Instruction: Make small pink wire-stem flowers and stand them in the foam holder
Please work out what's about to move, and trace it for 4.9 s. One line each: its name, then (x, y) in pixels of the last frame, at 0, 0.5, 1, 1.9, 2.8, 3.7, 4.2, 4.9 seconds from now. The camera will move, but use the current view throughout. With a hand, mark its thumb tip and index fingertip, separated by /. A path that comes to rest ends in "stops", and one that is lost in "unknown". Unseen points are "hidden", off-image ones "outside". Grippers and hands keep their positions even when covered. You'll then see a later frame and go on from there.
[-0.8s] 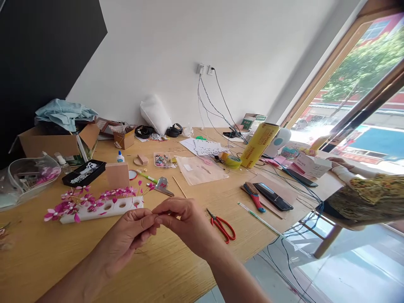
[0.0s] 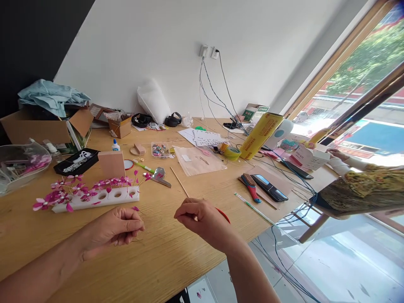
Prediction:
thin wire with white pearl bead: (160, 224) (179, 264) (161, 240) (159, 218) (158, 220) (163, 208) (170, 207) (163, 207)
left hand: (147, 223)/(140, 232) (168, 250)/(161, 256) (163, 240)/(158, 246) (164, 209)/(163, 218) (158, 195)/(154, 200) (167, 198)/(162, 208) (163, 195)/(166, 195) (165, 199)/(162, 198)
right hand: (180, 216)/(173, 224) (183, 252)/(173, 232) (160, 246)/(156, 252) (158, 218)/(155, 230) (162, 220)/(156, 229) (166, 204)/(166, 212) (173, 201)/(174, 211) (164, 204)/(166, 214)

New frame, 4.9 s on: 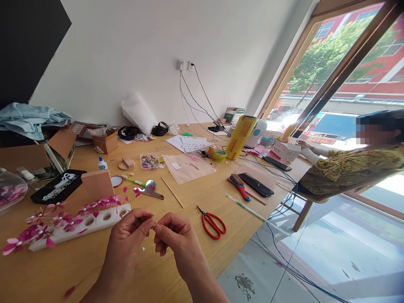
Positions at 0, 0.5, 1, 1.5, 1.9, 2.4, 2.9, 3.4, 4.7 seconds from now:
thin wire with white pearl bead: (153, 227) (153, 228) (154, 223) (155, 227) (157, 223) (155, 224) (138, 235) (130, 229) (131, 232)
left hand: (155, 218)/(152, 216) (153, 218)/(151, 217) (152, 221)/(151, 215) (152, 221)/(151, 226) (153, 223)/(155, 219) (154, 221)/(152, 230) (122, 205)/(117, 216) (95, 211)/(87, 222) (90, 221)/(78, 227)
right hand: (154, 224)/(158, 234) (152, 224)/(156, 233) (155, 220)/(156, 232) (156, 226)/(157, 236) (158, 222)/(160, 230) (154, 224)/(157, 234) (145, 235)/(148, 245) (149, 231)/(148, 229) (152, 223)/(148, 226)

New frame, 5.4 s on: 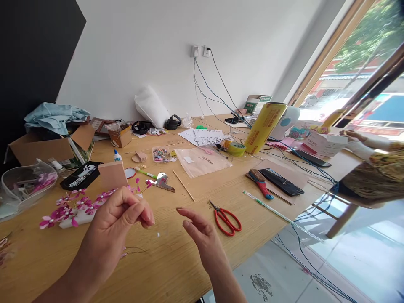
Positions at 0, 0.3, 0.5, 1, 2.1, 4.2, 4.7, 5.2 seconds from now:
thin wire with white pearl bead: (156, 229) (167, 231) (164, 225) (153, 234) (136, 229) hidden hidden hidden
left hand: (143, 201)/(142, 216) (150, 203)/(147, 217) (143, 202)/(138, 214) (139, 202)/(133, 214) (131, 216)/(126, 235) (67, 176)/(69, 177) (87, 178)/(89, 175) (85, 182)/(85, 181)
right hand: (179, 221)/(174, 212) (167, 235)/(164, 233) (171, 233)/(168, 236) (158, 237)/(155, 238) (168, 251)/(167, 226) unknown

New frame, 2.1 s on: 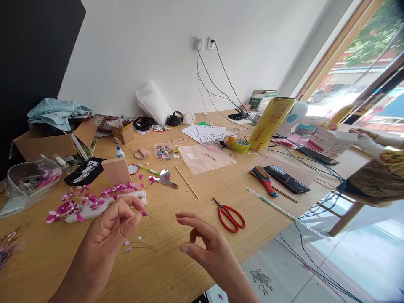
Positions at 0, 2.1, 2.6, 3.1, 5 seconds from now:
left hand: (137, 213)/(131, 231) (70, 173)/(72, 174) (90, 175)/(91, 172) (88, 179)/(88, 178) (66, 176)/(64, 183)

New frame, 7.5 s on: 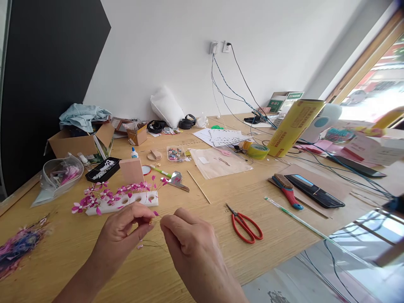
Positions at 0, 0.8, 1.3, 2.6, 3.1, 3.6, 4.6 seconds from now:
small gold flower stamen cap: (151, 222) (146, 221) (136, 222) hidden (124, 222) (127, 225) (134, 227)
left hand: (151, 222)/(155, 221) (150, 224)/(148, 218) (138, 225)/(136, 220) unknown
right hand: (168, 224)/(166, 242) (159, 220)/(151, 234) (161, 221)/(154, 232) unknown

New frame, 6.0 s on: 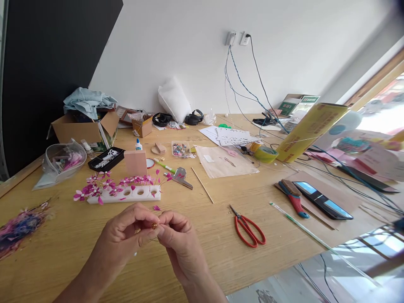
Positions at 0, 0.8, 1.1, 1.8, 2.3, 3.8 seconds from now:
left hand: (159, 229)/(158, 227) (161, 223)/(160, 220) (160, 220)/(161, 220) (155, 226)/(160, 224) (148, 225)/(159, 225) (146, 225)/(148, 229)
right hand: (153, 227)/(156, 228) (159, 222)/(161, 227) (160, 221)/(162, 227) (158, 223)/(160, 229) stops

